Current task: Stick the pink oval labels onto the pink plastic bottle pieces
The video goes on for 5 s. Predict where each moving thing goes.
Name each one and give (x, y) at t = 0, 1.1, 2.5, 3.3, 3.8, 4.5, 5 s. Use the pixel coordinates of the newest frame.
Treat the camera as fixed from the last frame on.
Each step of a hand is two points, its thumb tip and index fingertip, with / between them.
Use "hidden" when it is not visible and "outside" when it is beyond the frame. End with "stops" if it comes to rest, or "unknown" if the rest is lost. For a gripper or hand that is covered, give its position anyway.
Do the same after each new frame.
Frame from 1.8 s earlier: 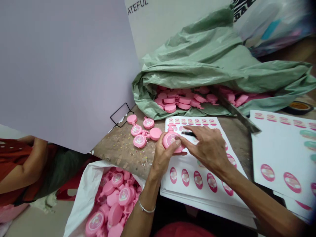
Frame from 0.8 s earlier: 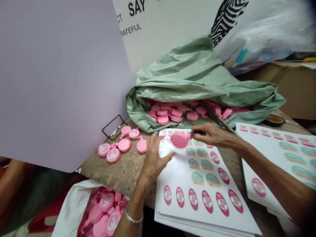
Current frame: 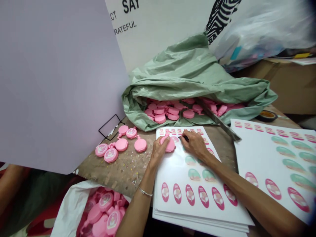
small black blade tool: (184, 137) (186, 144) (185, 137) (178, 117) (182, 138) (172, 137) (170, 133)
pink plastic bottle piece: (168, 144) (167, 147) (168, 147) (145, 143) (142, 144) stops
pink plastic bottle piece: hidden hidden hidden (172, 114) (156, 145) stops
pink oval label: (175, 140) (168, 146) (168, 145) (151, 144) (142, 143) stops
pink oval label: (163, 139) (163, 139) (163, 139) (163, 139) hidden hidden (161, 132)
left hand: (171, 137)/(170, 138) (155, 136)/(169, 138) (175, 146)/(172, 140) (151, 139)/(151, 137) (158, 139)/(157, 138) (160, 137)/(158, 137) unknown
right hand: (182, 137)/(182, 139) (175, 143)/(173, 143) (175, 141)/(179, 132) (174, 117)/(177, 118) (176, 141)/(178, 147) (171, 136)/(171, 137) (165, 135)/(169, 136)

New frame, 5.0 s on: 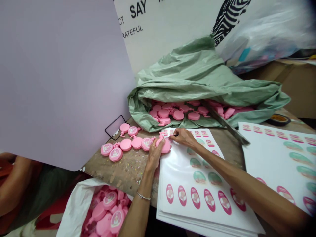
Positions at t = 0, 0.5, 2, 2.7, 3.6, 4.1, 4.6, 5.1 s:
small black blade tool: (175, 135) (179, 128) (186, 145) (186, 144) (184, 141) (182, 147) (185, 145) (186, 144)
pink plastic bottle piece: (162, 145) (160, 145) (168, 152) (169, 151) (169, 152) (170, 153) stops
pink oval label: (166, 134) (170, 131) (168, 150) (168, 150) (169, 150) stops
right hand: (170, 136)/(174, 137) (174, 128)/(176, 132) (174, 146)/(172, 145) (174, 145)/(172, 146) (181, 141)/(180, 142) (175, 149)/(179, 149) (179, 145)/(179, 146) (179, 146)/(182, 147)

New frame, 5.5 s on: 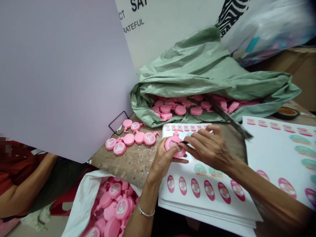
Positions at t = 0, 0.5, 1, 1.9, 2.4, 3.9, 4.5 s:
small black blade tool: (187, 142) (186, 138) (184, 137) (183, 110) hidden outside (202, 167)
pink plastic bottle piece: (174, 146) (178, 148) (176, 147) (131, 143) (132, 149) stops
pink plastic bottle piece: hidden hidden hidden hidden (174, 134) (174, 161) (174, 167)
pink oval label: (173, 145) (177, 145) (174, 144) (145, 147) (133, 148) stops
left hand: (182, 145)/(178, 139) (186, 148)/(181, 140) (183, 148)/(181, 143) (137, 137)/(133, 136) (172, 133)/(172, 132) (178, 154)/(175, 150) (180, 161)/(178, 158)
right hand: (184, 141)/(187, 138) (180, 141)/(180, 143) (180, 139)/(181, 130) (179, 114)/(184, 110) unknown

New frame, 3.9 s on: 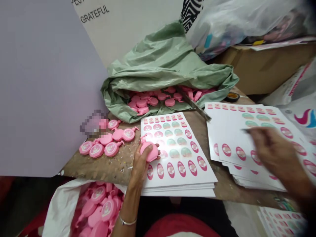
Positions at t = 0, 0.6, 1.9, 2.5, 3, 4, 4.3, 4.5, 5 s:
small black blade tool: (246, 131) (174, 152) (168, 151) (168, 151) (168, 151) (161, 114) (139, 110) (147, 123) (159, 149)
pink plastic bottle piece: (149, 151) (151, 158) (153, 157) (152, 157) (152, 157) (127, 154) (119, 151) (118, 155) (118, 155)
pink plastic bottle piece: hidden hidden hidden hidden hidden hidden hidden (139, 136) (144, 142)
pink oval label: (163, 154) (163, 154) (151, 157) (150, 156) (150, 157) (125, 153) (121, 153) (118, 153) (118, 153)
left hand: (152, 145)/(150, 142) (154, 150)/(154, 149) (137, 144)/(152, 143) (136, 144)/(151, 144) (135, 144)/(150, 144) (123, 145)/(125, 147) (124, 141)/(122, 137) (144, 139)/(136, 129) (145, 137)/(146, 137)
right hand: (227, 137)/(225, 140) (170, 151)/(172, 153) (156, 152)/(156, 151) (156, 152)/(157, 151) (156, 152)/(157, 150) (154, 118)/(156, 114) (139, 113)/(140, 112) (137, 123)/(143, 125) (157, 150)/(159, 151)

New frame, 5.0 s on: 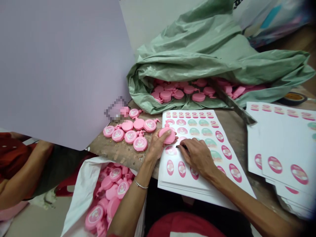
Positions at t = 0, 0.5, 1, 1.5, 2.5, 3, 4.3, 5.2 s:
small black blade tool: (182, 146) (182, 148) (193, 135) (193, 135) (192, 134) (203, 109) (196, 127) (197, 138)
pink plastic bottle piece: (167, 136) (166, 135) (172, 138) (174, 139) (173, 139) (157, 137) (153, 118) (153, 118)
pink plastic bottle piece: hidden hidden hidden hidden hidden hidden (161, 134) (172, 138)
pink oval label: (171, 151) (169, 151) (175, 137) (174, 139) (172, 137) (158, 135) hidden hidden
left hand: (170, 131)/(170, 130) (170, 130)/(169, 130) (159, 124)/(177, 129) (160, 125)/(177, 129) (175, 135)/(175, 128) (159, 132)/(158, 130) (161, 130)/(158, 126) (177, 132)/(173, 130)
right hand: (180, 146)/(182, 148) (175, 149)/(181, 150) (182, 134)/(179, 132) (183, 135)/(180, 133) (183, 134)/(181, 130) (191, 112)/(198, 104) (190, 132)/(188, 127) (192, 137)/(193, 140)

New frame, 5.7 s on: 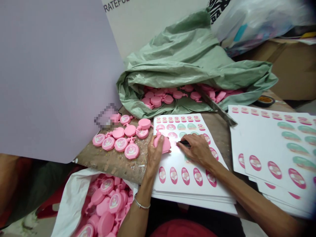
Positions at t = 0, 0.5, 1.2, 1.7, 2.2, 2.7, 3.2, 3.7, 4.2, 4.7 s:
small black blade tool: (184, 143) (187, 141) (183, 144) (183, 144) (183, 143) (181, 141) (188, 116) (155, 102) (183, 124) (187, 170)
pink plastic bottle piece: (162, 144) (166, 146) (167, 148) (167, 148) (167, 147) (167, 148) (156, 150) (136, 143) stops
pink plastic bottle piece: hidden hidden hidden hidden hidden hidden hidden hidden (171, 115) (166, 166)
pink oval label: (174, 146) (169, 146) (167, 148) (167, 147) (167, 147) (166, 146) (157, 148) (137, 142) stops
left hand: (164, 136)/(163, 135) (154, 133)/(162, 131) (153, 134)/(169, 134) (152, 134)/(168, 135) (151, 134)/(167, 133) (172, 145)/(170, 139) (161, 145)/(159, 141) (152, 146)/(154, 140) (159, 137)/(163, 141) (168, 155)/(170, 155)
right hand: (178, 143)/(182, 143) (177, 142)/(174, 138) (175, 144)/(170, 140) (175, 144)/(170, 139) (174, 144)/(170, 140) (179, 141)/(174, 135) (178, 122)/(181, 113) (157, 104)/(156, 99) (177, 112)/(181, 121) (184, 172)/(176, 157)

